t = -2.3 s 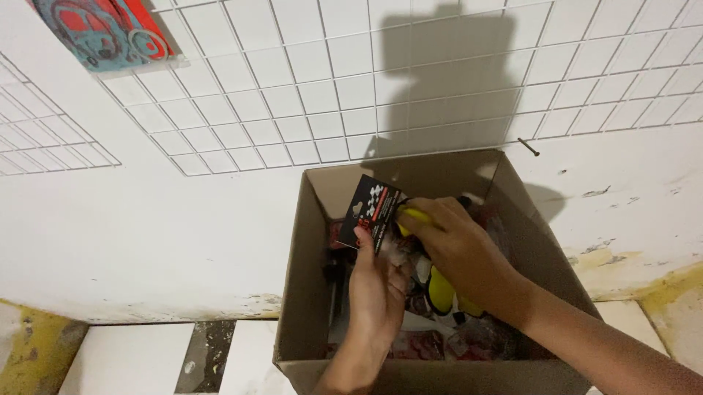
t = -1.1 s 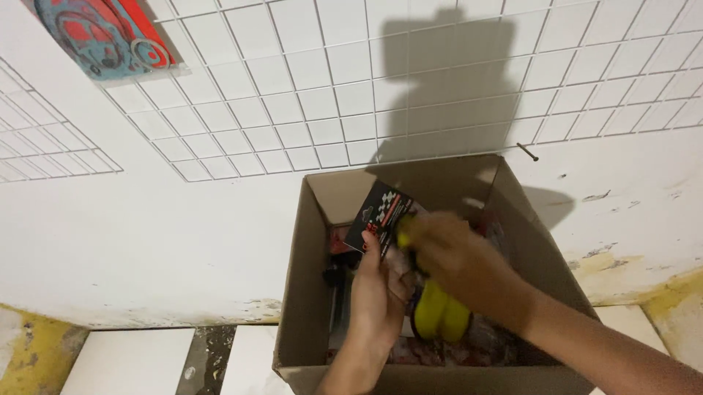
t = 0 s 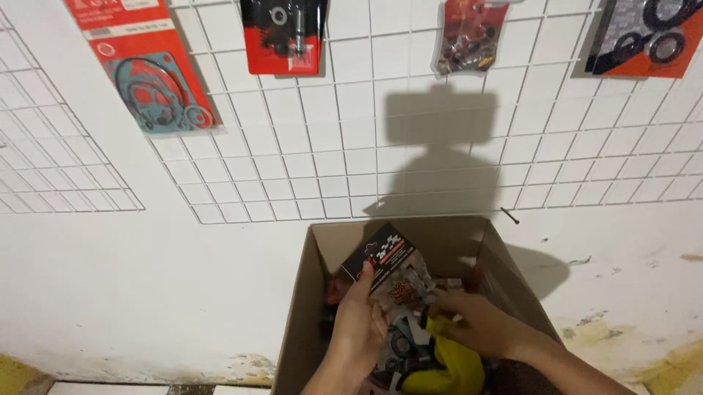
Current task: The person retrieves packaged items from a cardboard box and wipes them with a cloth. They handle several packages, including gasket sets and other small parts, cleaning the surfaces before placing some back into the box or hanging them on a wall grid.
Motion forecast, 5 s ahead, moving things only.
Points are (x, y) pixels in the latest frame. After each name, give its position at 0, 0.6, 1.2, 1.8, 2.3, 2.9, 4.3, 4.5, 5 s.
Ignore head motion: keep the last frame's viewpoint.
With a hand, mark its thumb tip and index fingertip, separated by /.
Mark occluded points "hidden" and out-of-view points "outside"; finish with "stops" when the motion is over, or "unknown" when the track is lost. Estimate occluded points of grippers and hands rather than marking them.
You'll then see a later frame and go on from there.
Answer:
clear parts bag with black header card: (393, 274) (402, 223) (377, 105) outside outside outside outside outside hidden
left hand: (364, 265)/(393, 270) (381, 227)/(378, 189) (343, 100)/(353, 99) outside unknown
right hand: (447, 331)/(430, 314) (434, 226)/(423, 221) (419, 91)/(402, 94) outside unknown

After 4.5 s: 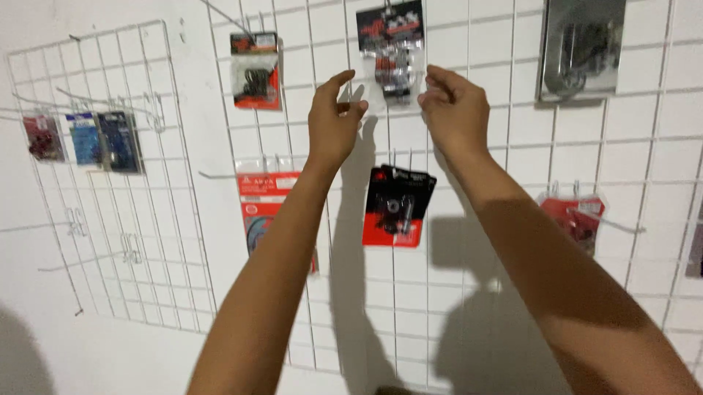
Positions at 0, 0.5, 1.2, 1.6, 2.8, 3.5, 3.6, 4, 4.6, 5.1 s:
left hand: (361, 104)/(352, 73) outside/(389, 368) outside outside outside outside outside outside outside outside
right hand: (427, 102)/(433, 70) (472, 319)/(467, 295) outside outside outside outside outside outside outside outside

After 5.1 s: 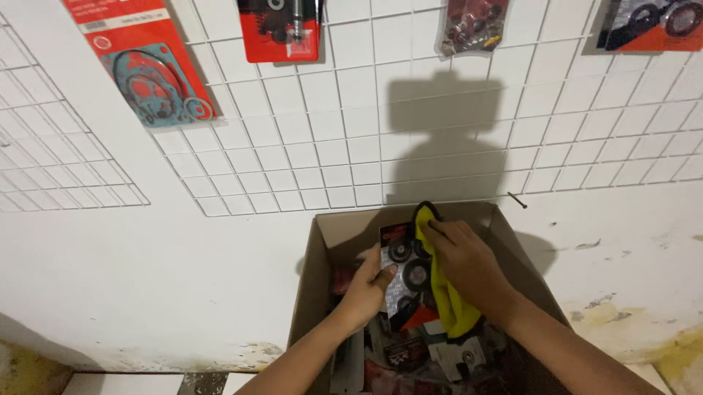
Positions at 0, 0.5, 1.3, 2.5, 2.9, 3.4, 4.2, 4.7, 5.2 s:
yellow and dark gray cloth: (448, 291) (443, 320) (457, 295) (446, 327) (453, 325) (443, 328) (441, 343) (448, 338) (457, 310)
black and orange oil seal pack: (414, 275) (416, 279) (420, 281) (416, 246) (414, 245) (415, 248) (412, 250) (409, 242) (404, 241)
left hand: (394, 269)/(389, 237) (401, 275)/(412, 263) (403, 272)/(397, 240) (383, 243)/(398, 230) (386, 245)/(393, 235) (378, 245)/(396, 240) (374, 246)/(385, 232) (397, 260)/(404, 250) (397, 261)/(401, 241)
right hand: (441, 252)/(423, 224) (413, 277)/(396, 255) (430, 241)/(418, 228) (411, 286)/(396, 270) (420, 278)/(396, 257) (408, 281)/(392, 264) (424, 316)/(406, 305) (428, 315)/(414, 302) (457, 266)/(436, 252)

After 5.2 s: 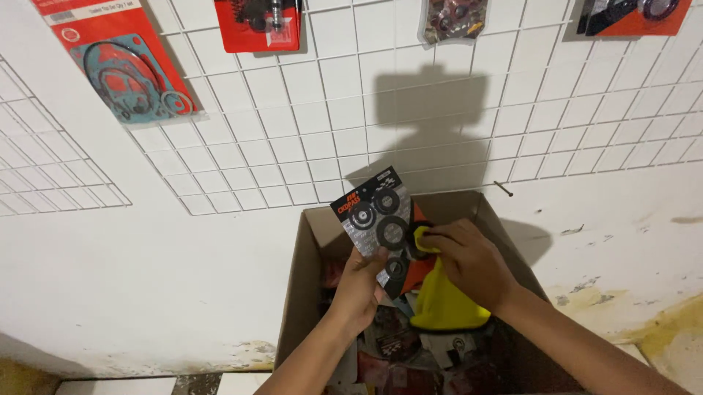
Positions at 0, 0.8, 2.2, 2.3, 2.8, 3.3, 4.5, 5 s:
yellow and dark gray cloth: (445, 298) (449, 304) (421, 301) (421, 295) (409, 332) (439, 336) (425, 337) (418, 327)
black and orange oil seal pack: (391, 233) (396, 238) (388, 233) (388, 232) (402, 228) (393, 255) (392, 240) (393, 241)
left hand: (385, 253)/(388, 233) (388, 258)/(391, 235) (378, 255)/(374, 223) (381, 249)/(375, 220) (379, 251)/(393, 221) (374, 278)/(382, 264) (390, 295)/(378, 253) (390, 282)/(363, 251)
right hand: (444, 255)/(423, 242) (440, 252)/(423, 247) (407, 251)/(387, 241) (406, 247)/(389, 235) (404, 282)/(386, 251) (439, 282)/(423, 267) (381, 276)/(359, 248) (373, 262)/(355, 242)

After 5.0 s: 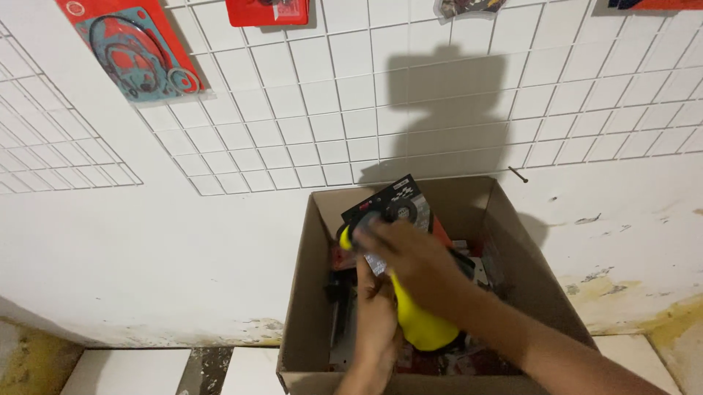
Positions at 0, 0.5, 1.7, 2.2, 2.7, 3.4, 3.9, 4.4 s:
yellow and dark gray cloth: (423, 318) (445, 294) (401, 296) (449, 328) (452, 316) (435, 313) (459, 296) (446, 326)
black and orange oil seal pack: (400, 230) (399, 244) (377, 242) (379, 241) (387, 246) (390, 245) (408, 247) (412, 239)
left hand: (395, 272)/(368, 240) (389, 269)/(372, 236) (368, 267)/(355, 240) (374, 271)/(353, 242) (381, 277)/(360, 245) (389, 279)/(374, 247) (399, 273)/(391, 241) (403, 277)/(399, 256)
right hand: (379, 252)/(361, 231) (425, 237)/(408, 201) (417, 346)/(397, 305) (440, 283)/(416, 260) (444, 279)/(428, 257) (424, 269)/(406, 251) (447, 240)/(424, 220) (404, 271)/(379, 239)

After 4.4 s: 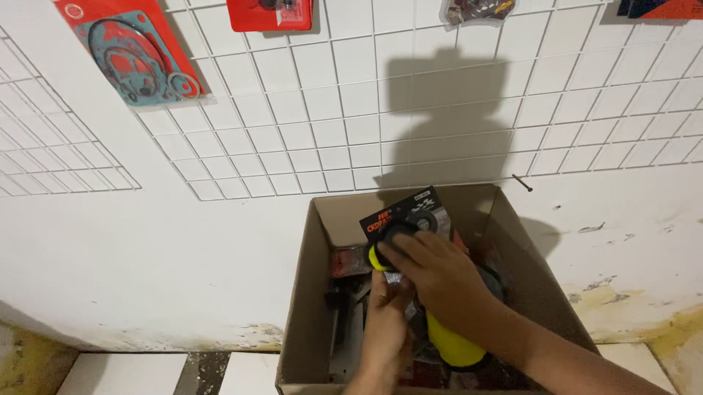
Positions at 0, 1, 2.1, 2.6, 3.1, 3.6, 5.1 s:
yellow and dark gray cloth: (450, 335) (460, 309) (458, 304) (465, 300) (466, 317) (452, 339) (446, 333)
black and orange oil seal pack: (415, 244) (418, 261) (420, 261) (418, 257) (403, 249) (384, 243) (397, 250)
left hand: (406, 283)/(402, 261) (408, 286)/(400, 252) (410, 284)/(388, 258) (406, 283)/(394, 244) (394, 278)/(380, 237) (373, 270)/(363, 246) (375, 270)/(383, 249)
right hand: (407, 277)/(382, 245) (450, 247)/(430, 227) (439, 229)/(408, 204) (453, 230)/(431, 195) (460, 272)/(432, 234) (462, 298)/(439, 261) (425, 286)/(407, 259)

